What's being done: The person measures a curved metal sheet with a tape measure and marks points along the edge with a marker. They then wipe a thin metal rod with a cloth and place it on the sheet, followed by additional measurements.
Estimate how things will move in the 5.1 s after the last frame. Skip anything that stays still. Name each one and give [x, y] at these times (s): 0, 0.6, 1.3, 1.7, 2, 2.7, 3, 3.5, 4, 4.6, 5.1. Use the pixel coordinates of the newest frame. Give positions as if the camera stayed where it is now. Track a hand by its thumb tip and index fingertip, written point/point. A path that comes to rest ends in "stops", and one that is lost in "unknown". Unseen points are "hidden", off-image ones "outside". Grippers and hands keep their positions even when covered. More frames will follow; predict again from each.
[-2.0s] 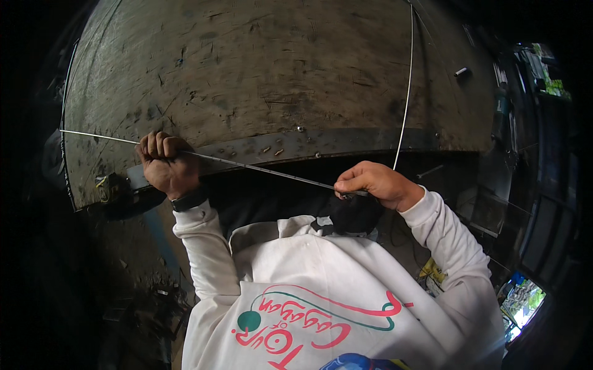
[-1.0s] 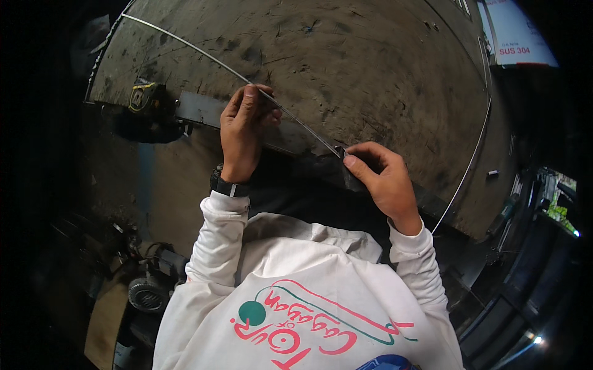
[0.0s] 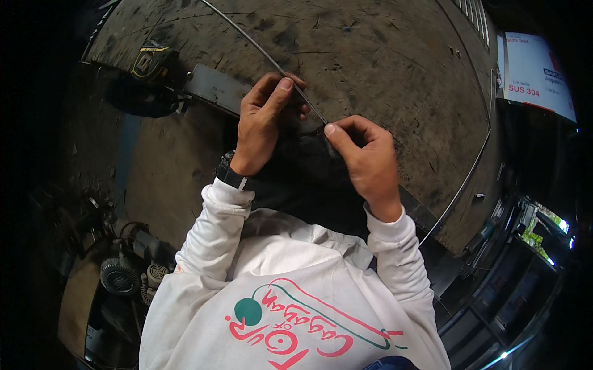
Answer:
thin metal rod bent into a rectangular frame: [262, 52] [264, 53] [257, 48] [236, 39] [225, 44] [332, 155] [370, 133] [338, 129] [326, 138] [326, 130] [365, 153]
black cloth with white tags: [317, 155] [313, 145] [307, 144] [318, 156] [301, 171] [404, 255] [447, 211] [468, 209] stops
left hand: [286, 83]/[299, 82] [284, 79]/[297, 84] [270, 65]/[292, 66] [270, 75]/[284, 84] [255, 76]/[267, 81] [231, 57]/[246, 55] [266, 57]/[273, 57] [271, 66]/[267, 79] [248, 76]/[252, 59] [251, 69]/[248, 60] [237, 68]/[237, 58]
right hand: [329, 128]/[327, 136] [317, 112]/[320, 131] [316, 111]/[319, 126] [316, 118]/[320, 129] [310, 132]/[314, 138] [403, 235]/[402, 234] [465, 208]/[462, 206] [469, 230]/[466, 227] [451, 229]/[451, 229] [435, 207]/[437, 208] [422, 206]/[432, 209]

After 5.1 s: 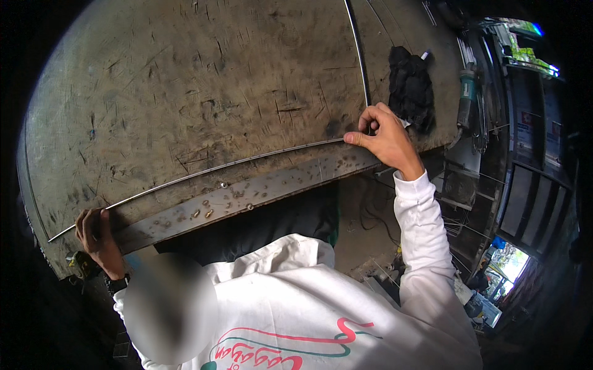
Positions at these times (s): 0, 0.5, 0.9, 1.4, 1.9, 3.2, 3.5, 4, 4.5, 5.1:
thin metal rod bent into a rectangular frame: [218, 168] [211, 174] [232, 152] [200, 139] [200, 154] [194, 166] [197, 162] stops
yellow and black tape measure: [83, 265] [83, 265] [83, 265] [83, 265] [83, 265] [79, 263] [163, 249] [226, 253] [158, 254] [90, 243]
left hand: [103, 214]/[97, 210] [100, 215]/[94, 211] [105, 209]/[99, 209] [104, 200]/[98, 198] [108, 203]/[100, 202] [84, 252]/[70, 251] [160, 253]/[162, 226] [240, 269]/[224, 226] [171, 271]/[152, 224] [98, 240]/[87, 215]
right hand: [345, 139]/[365, 130] [335, 138]/[356, 130] [325, 131]/[351, 126] [395, 129]/[394, 116] [338, 140]/[343, 138] [357, 134]/[358, 127] [227, 245]/[218, 222] [240, 235]/[244, 226] [357, 174]/[342, 174] [405, 115]/[408, 114]

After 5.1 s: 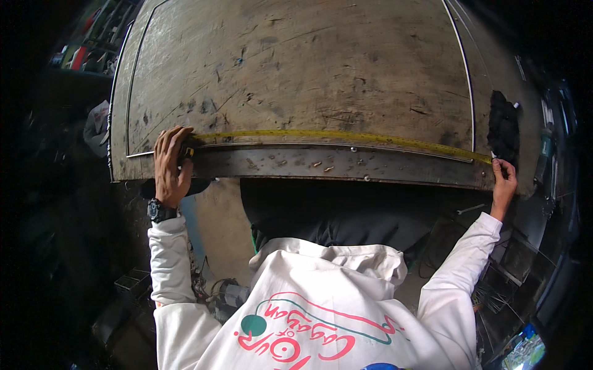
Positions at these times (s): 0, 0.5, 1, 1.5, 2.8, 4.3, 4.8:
yellow and black tape measure: [184, 152] [194, 149] [198, 152] [201, 149] [195, 149] stops
left hand: [189, 158]/[192, 130] [214, 141]/[211, 135] [214, 143]/[212, 139] [216, 144]/[213, 141] [207, 145]/[205, 140] [209, 144]/[209, 138] [210, 142]/[212, 139]
right hand: [496, 160]/[498, 161] [497, 155]/[497, 152] [516, 170]/[517, 169] [441, 154]/[446, 149] [480, 153]/[484, 153] stops

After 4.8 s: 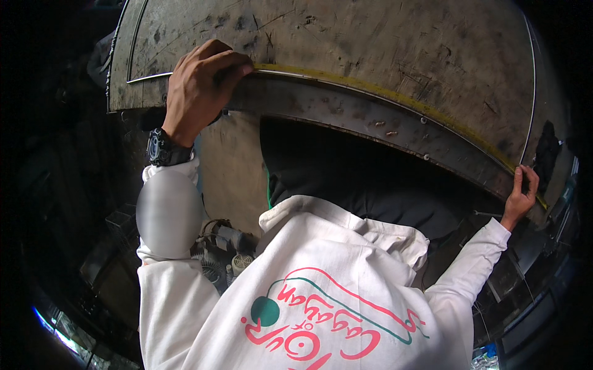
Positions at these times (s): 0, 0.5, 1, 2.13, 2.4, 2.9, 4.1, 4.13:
yellow and black tape measure: [222, 76] [220, 71] [112, 93] [113, 91] [119, 89] [114, 93] stops
left hand: [242, 67]/[244, 63] [234, 67]/[240, 61] [132, 87]/[122, 77] [118, 99]/[119, 76] [141, 80]/[138, 56] [262, 70]/[254, 63] [248, 77]/[239, 65] [248, 77]/[239, 65]

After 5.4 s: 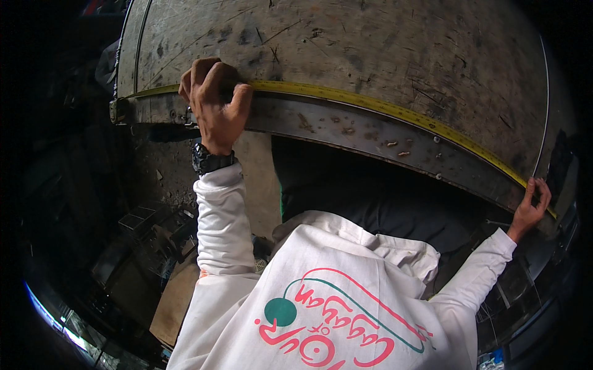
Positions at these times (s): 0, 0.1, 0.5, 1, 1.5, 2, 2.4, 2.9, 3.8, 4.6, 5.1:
left hand: [248, 86]/[235, 76] [248, 85]/[235, 75] [248, 85]/[235, 77] [259, 89]/[246, 76] stops

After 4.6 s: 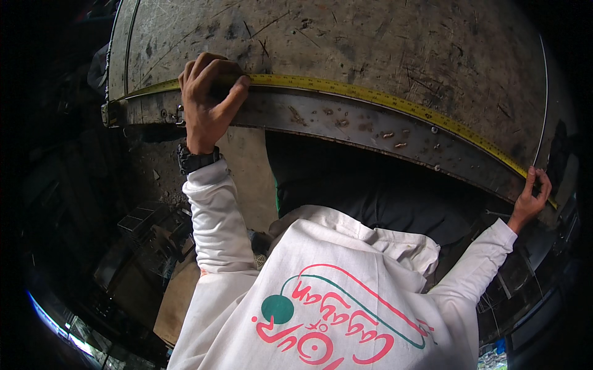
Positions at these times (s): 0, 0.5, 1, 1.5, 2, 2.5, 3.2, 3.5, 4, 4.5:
yellow and black tape measure: [113, 114] [113, 114] [113, 114] [112, 114] [110, 115] [109, 114] [105, 112] [97, 116] stops

